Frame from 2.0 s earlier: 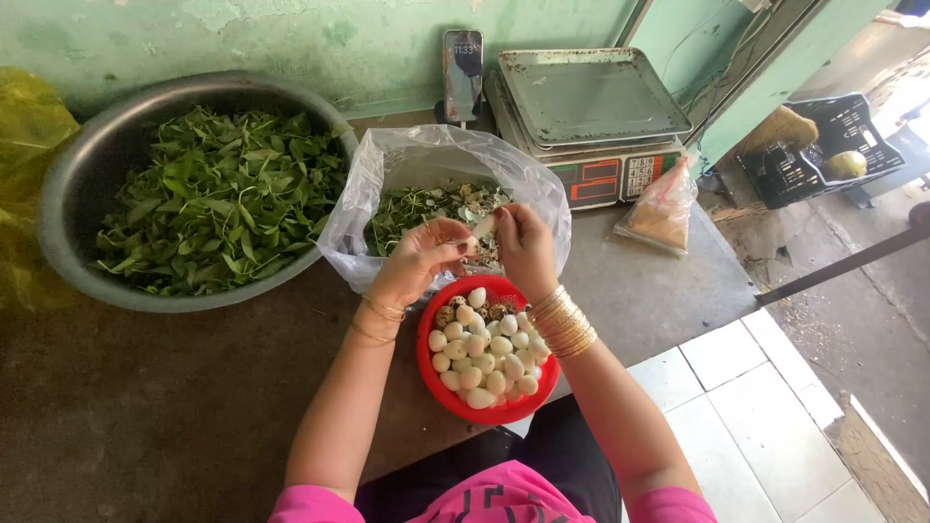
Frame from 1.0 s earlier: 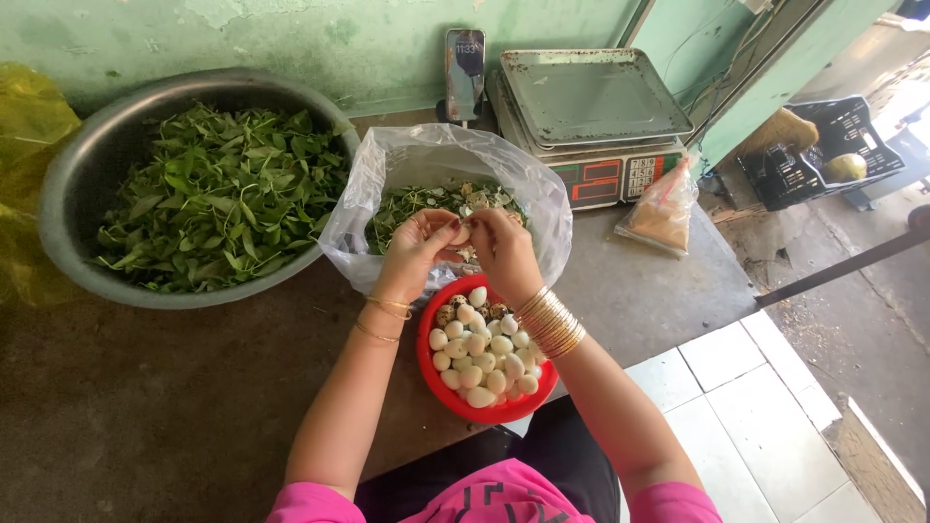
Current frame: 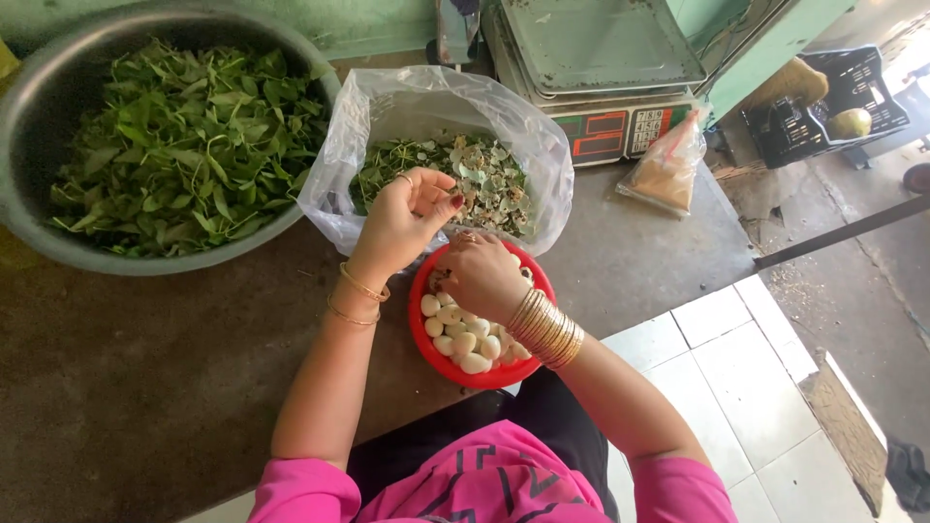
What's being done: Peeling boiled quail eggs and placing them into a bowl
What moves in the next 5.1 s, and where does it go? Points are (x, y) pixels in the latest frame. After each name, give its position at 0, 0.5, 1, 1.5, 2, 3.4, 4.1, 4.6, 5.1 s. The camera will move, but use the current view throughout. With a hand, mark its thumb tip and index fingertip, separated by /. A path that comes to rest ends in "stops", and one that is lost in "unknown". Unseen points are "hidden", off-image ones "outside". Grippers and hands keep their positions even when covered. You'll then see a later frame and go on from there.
quail egg: hidden (463, 207) (461, 201) (454, 184) (440, 176) (446, 184) (461, 282) stops
left hand: (461, 196)/(452, 184) (467, 217)/(464, 200) (467, 206)/(462, 190) (461, 201)/(448, 179) (452, 194)/(435, 165) (439, 176)/(450, 170) (456, 233)/(460, 229) (439, 231)/(438, 232) (430, 194)/(436, 191)
right hand: (443, 279)/(440, 272) (475, 212)/(467, 207) (485, 172)/(479, 168) (468, 174)/(456, 171) (460, 166)/(452, 157) (467, 176)/(458, 172) (488, 211)/(477, 207) (473, 235)/(470, 233) (465, 222)/(464, 205)

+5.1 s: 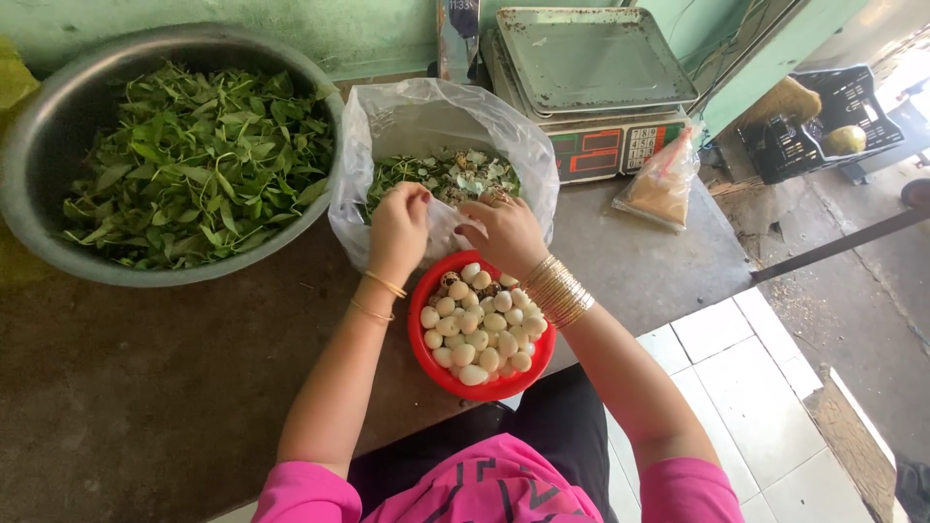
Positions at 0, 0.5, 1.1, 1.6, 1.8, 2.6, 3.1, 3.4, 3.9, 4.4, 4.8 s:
quail egg: hidden hidden hidden hidden hidden hidden (482, 222) (401, 179) (439, 204) (448, 197) (441, 194)
left hand: (427, 202)/(433, 199) (421, 225)/(426, 220) (437, 231)/(443, 233) (462, 232)/(471, 226) (476, 249)/(482, 223) (436, 208)/(437, 205) (470, 219)/(472, 208) (403, 174)/(403, 174) (438, 224)/(433, 196) (446, 211)/(442, 189) (445, 207)/(435, 189)
right hand: (461, 230)/(460, 214) (490, 196)/(492, 194) (459, 276)/(460, 271) (466, 256)/(475, 260) (489, 234)/(481, 235) (579, 283)/(589, 290) (481, 248)/(497, 203) (437, 226)/(440, 196) (450, 204)/(444, 195) (467, 179)/(462, 171) (455, 186)/(445, 180)

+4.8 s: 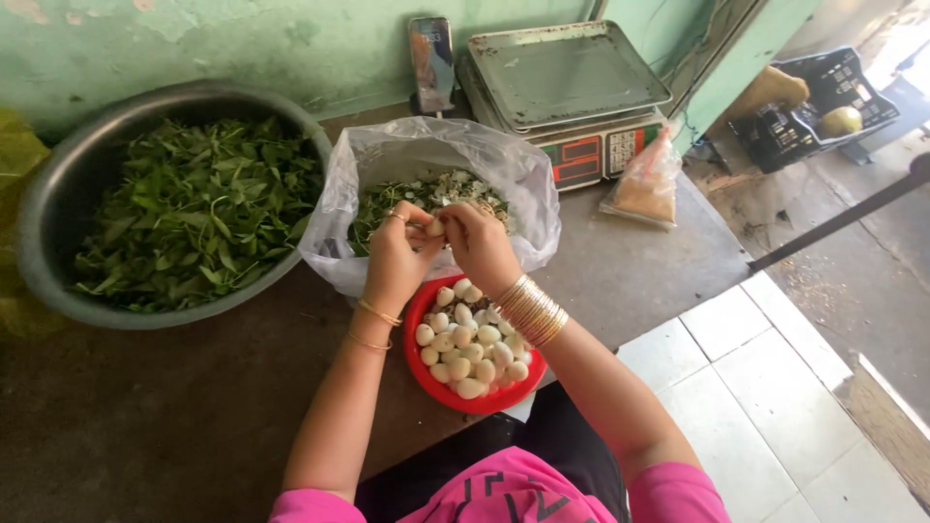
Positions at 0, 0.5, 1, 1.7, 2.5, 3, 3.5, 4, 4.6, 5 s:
quail egg: (434, 227) (428, 215) (436, 220) (438, 221) (444, 220) (441, 219) (440, 223) (422, 211) (430, 216) (420, 213)
left hand: (440, 238)/(428, 222) (441, 227)/(431, 202) (451, 233)/(440, 209) (452, 234)/(444, 207) (450, 231)/(442, 201) (450, 229)/(438, 210) (436, 223)/(434, 204) (419, 212)/(420, 202) (428, 220)/(423, 207) (421, 218)/(412, 196)
right hand: (447, 218)/(437, 212) (456, 211)/(446, 202) (454, 216)/(448, 212) (453, 218)/(443, 211) (473, 206)/(458, 202) (456, 208)/(447, 207) (459, 201)/(451, 206) (431, 209)/(423, 201) (440, 201)/(438, 203) (476, 176)/(459, 182)

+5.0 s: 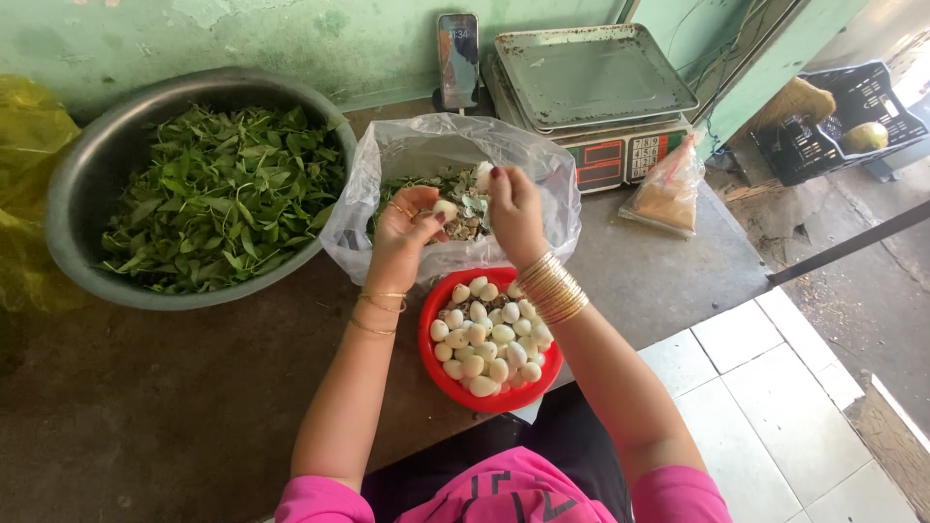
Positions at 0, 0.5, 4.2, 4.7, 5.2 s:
right hand: (501, 177)/(484, 182) (462, 206)/(459, 204) unknown

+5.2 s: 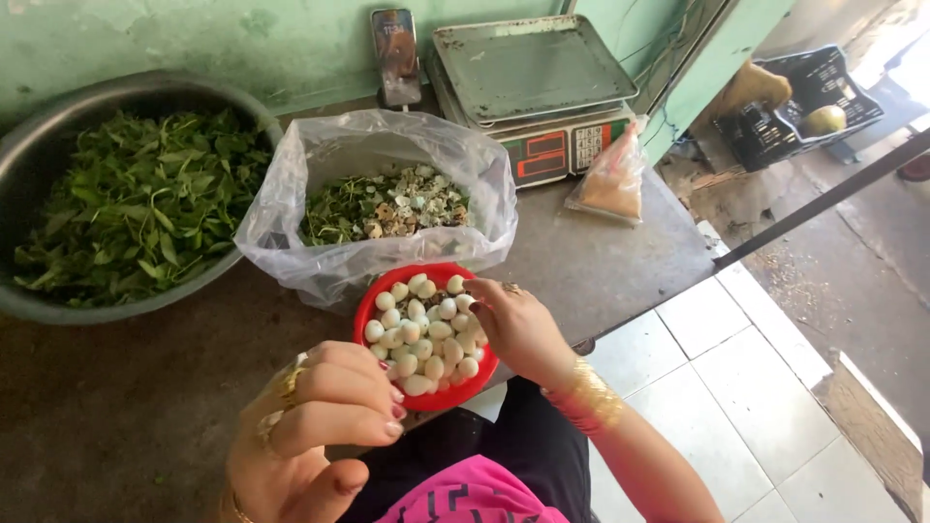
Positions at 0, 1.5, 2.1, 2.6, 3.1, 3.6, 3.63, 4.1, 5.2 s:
quail egg: hidden hidden (397, 246) (397, 246) (400, 243) (388, 233) (388, 234) (374, 231) (380, 228)
left hand: (348, 478)/(390, 432) (391, 285)/(403, 273) (410, 259)/(408, 234) (413, 261)/(408, 236) (399, 256)/(398, 232) (393, 246)/(384, 230) (393, 246)/(384, 230) (386, 236)/(372, 227) (392, 242)/(387, 217)
right hand: (478, 307)/(468, 286) (459, 281)/(453, 265) (411, 244)/(406, 233) (411, 248)/(408, 239) (428, 219)/(433, 217) (398, 224)/(392, 216) (400, 223)/(393, 215) (390, 230)/(386, 219) (400, 227)/(392, 220)

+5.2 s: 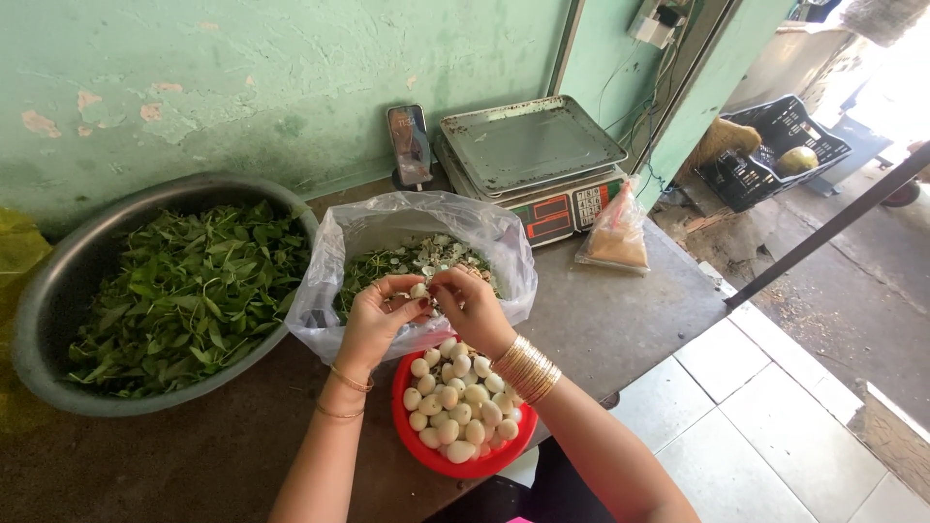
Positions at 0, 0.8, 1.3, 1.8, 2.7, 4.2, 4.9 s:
quail egg: (418, 291) (421, 287) (417, 288) (422, 298) (449, 340) hidden hidden
left hand: (432, 303)/(424, 280) (415, 288)/(419, 277) (412, 282)/(420, 281) (415, 292)/(426, 284) (441, 346)/(450, 334) (434, 298)/(428, 287) (424, 292)/(414, 280)
right hand: (436, 288)/(429, 282) (450, 270)/(439, 265) (430, 291)/(421, 274) (450, 273)/(444, 262) (492, 360)/(489, 354) (437, 284)/(430, 280) (428, 272)/(420, 271)

